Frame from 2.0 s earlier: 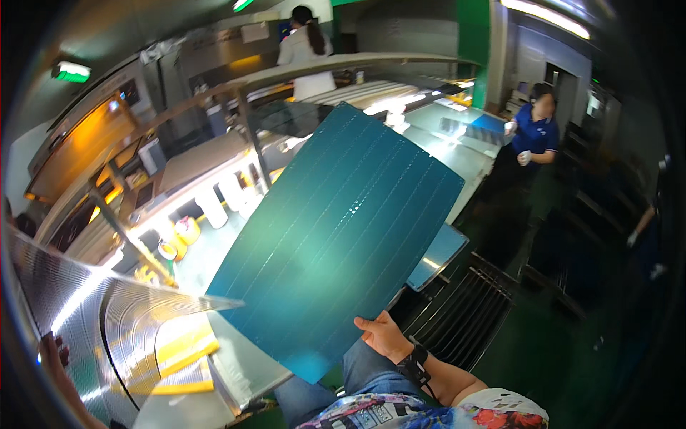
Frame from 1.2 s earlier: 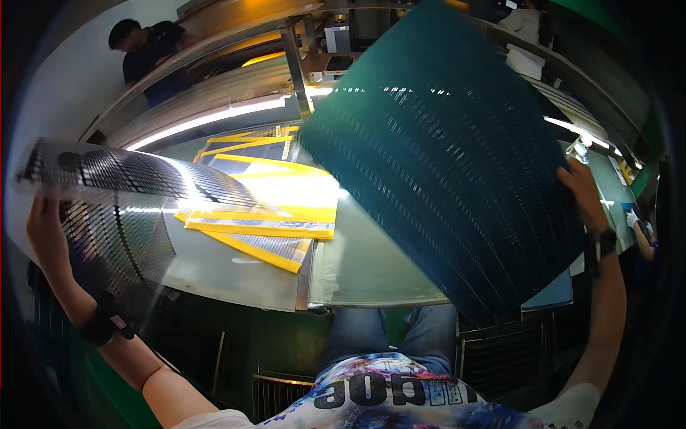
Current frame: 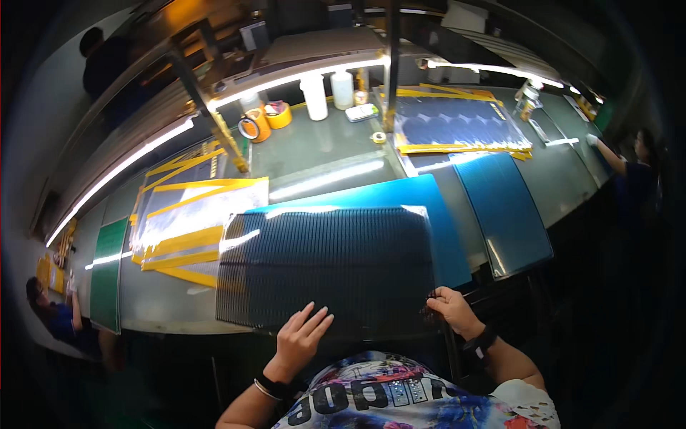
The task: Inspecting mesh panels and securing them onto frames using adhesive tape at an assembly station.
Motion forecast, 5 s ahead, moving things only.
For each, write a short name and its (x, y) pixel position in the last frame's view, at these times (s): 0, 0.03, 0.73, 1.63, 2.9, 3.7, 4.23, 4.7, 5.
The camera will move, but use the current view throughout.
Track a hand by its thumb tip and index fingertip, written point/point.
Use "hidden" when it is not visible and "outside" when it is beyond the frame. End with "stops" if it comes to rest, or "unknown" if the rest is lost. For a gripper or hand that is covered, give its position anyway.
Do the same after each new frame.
transparent film with black mesh pattern: (327, 268) (329, 272) (346, 286) (284, 234) (325, 241) (362, 249) (359, 251) (339, 243) (341, 250)
left hand: (322, 328)/(330, 315) (325, 334)/(327, 318) (229, 340)/(234, 345) (150, 213)/(153, 197) (204, 318)/(204, 319) (240, 322)/(237, 319) (239, 326)/(235, 322) (249, 315)/(244, 318) (261, 322)/(253, 323)
right hand: (428, 300)/(425, 299) (430, 302)/(429, 300) (448, 306)/(448, 307) (407, 155)/(398, 101) (431, 238)/(425, 242) (475, 277)/(476, 276) (469, 283)/(473, 284) (479, 275)/(480, 278) (485, 275)/(487, 277)

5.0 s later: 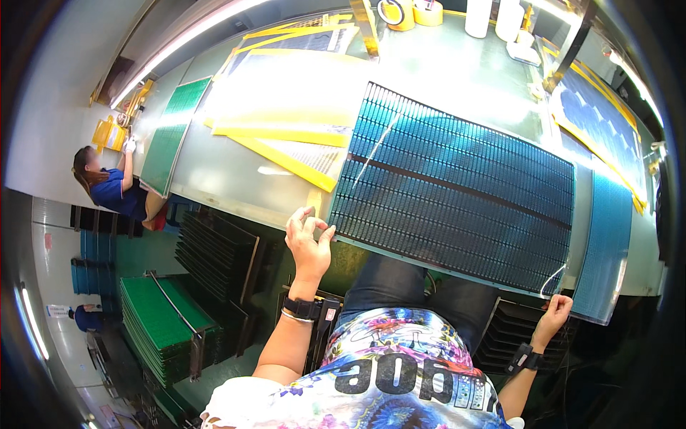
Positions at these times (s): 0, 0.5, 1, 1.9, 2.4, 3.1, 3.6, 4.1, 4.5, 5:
transparent film with black mesh pattern: (456, 189) (458, 194) (450, 203) (449, 212) (448, 206) (438, 198) (429, 212) (427, 215) (447, 218) (455, 206)
left hand: (333, 231)/(324, 229) (331, 231)/(320, 213) (328, 236)/(340, 221) (381, 124)/(356, 104) (387, 126)/(367, 102) (538, 230)/(547, 199) (554, 219)/(558, 186) (561, 219)/(564, 184) (417, 140)/(398, 110) (272, 149)/(255, 123)
right hand: (556, 295)/(556, 298) (555, 293)/(557, 293) (563, 196)/(565, 176) (561, 190)/(567, 171) (547, 318)/(554, 303) (513, 312)/(509, 319) (513, 319)/(510, 325) (513, 318)/(509, 328) (528, 315)/(524, 322) (547, 306)/(548, 298)

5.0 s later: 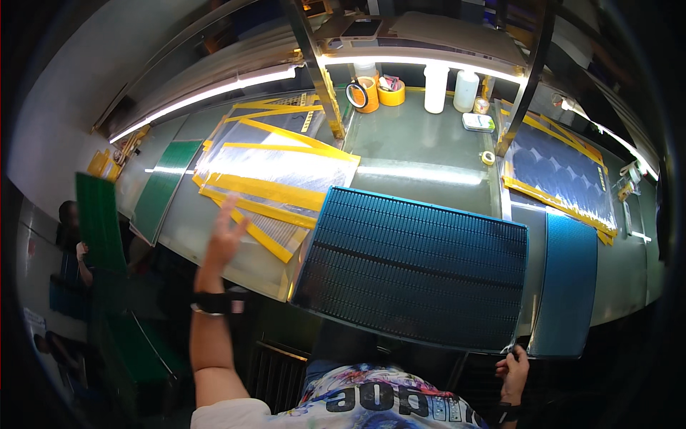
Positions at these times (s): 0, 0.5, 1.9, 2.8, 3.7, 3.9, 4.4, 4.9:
left hand: (247, 221)/(235, 196) (96, 148)/(106, 147) unknown
right hand: (511, 353)/(513, 346) (567, 329)/(561, 320) (183, 338)/(180, 351) (281, 258)/(269, 271) (118, 274)/(116, 278) (132, 288)/(121, 269) (223, 229)/(212, 181) (122, 318)/(96, 291)

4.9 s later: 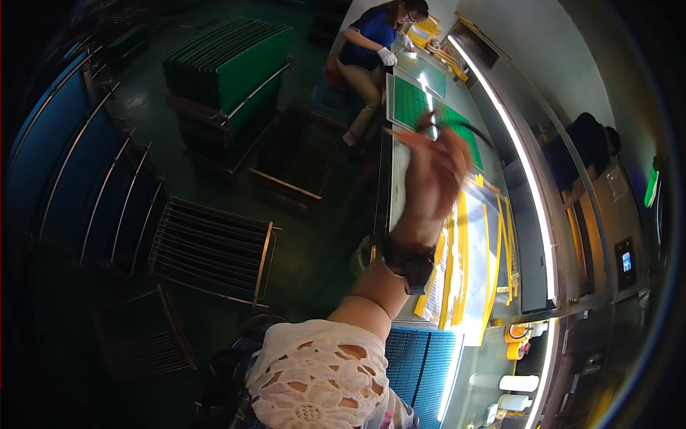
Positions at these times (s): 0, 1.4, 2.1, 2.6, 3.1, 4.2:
left hand: (391, 135)/(438, 113) (426, 271)/(424, 269) (366, 254)/(363, 256) (309, 286)/(301, 284) (329, 338)/(322, 335) (481, 265)/(479, 265)
right hand: (390, 140)/(430, 101) outside outside outside outside outside

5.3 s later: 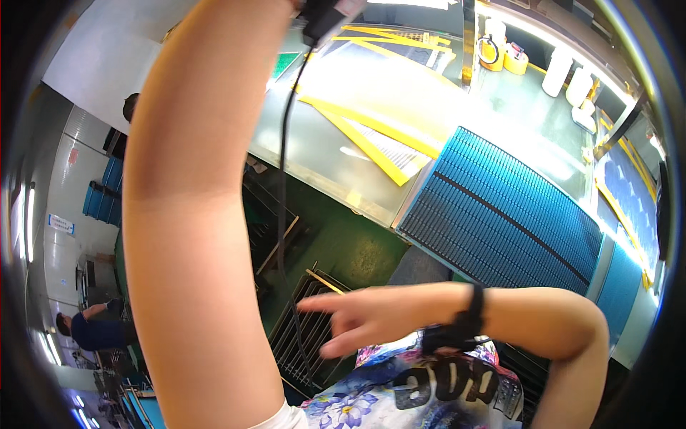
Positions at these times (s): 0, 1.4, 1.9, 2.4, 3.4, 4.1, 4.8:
transparent film with black mesh pattern: (502, 216) (502, 216) (502, 216) (502, 216) (502, 216) (503, 234) (491, 241)
left hand: outside (525, 27)/(504, 1) (531, 257)/(539, 228) (615, 326)/(600, 341) (319, 58)/(339, 42) (401, 230)/(401, 243) (445, 158)/(434, 131)
right hand: (334, 346)/(317, 309) (426, 219)/(409, 216) unknown

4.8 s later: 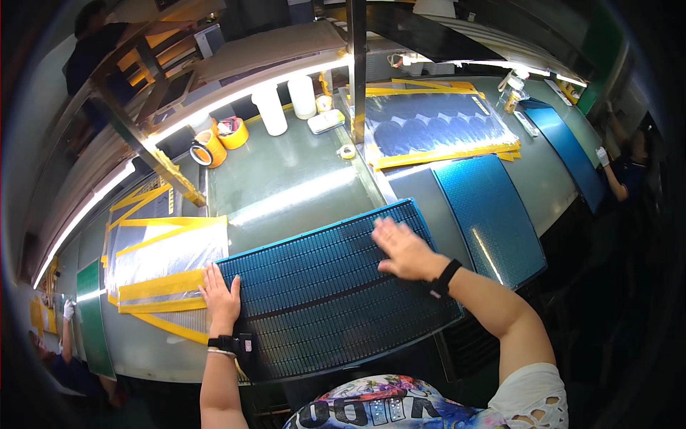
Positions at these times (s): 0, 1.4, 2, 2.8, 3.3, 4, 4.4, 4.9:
left hand: (236, 280)/(212, 265) (411, 258)/(403, 226) (414, 255)/(406, 221) (411, 251)/(404, 220) (408, 241)/(409, 214) (412, 243)/(411, 215) (418, 244)/(413, 212) (329, 265)/(307, 232)
right hand: (381, 268)/(377, 232) (411, 221)/(407, 204) (410, 220)/(409, 209) (420, 246)/(414, 215) (420, 250)/(414, 212) (423, 250)/(416, 206) stops

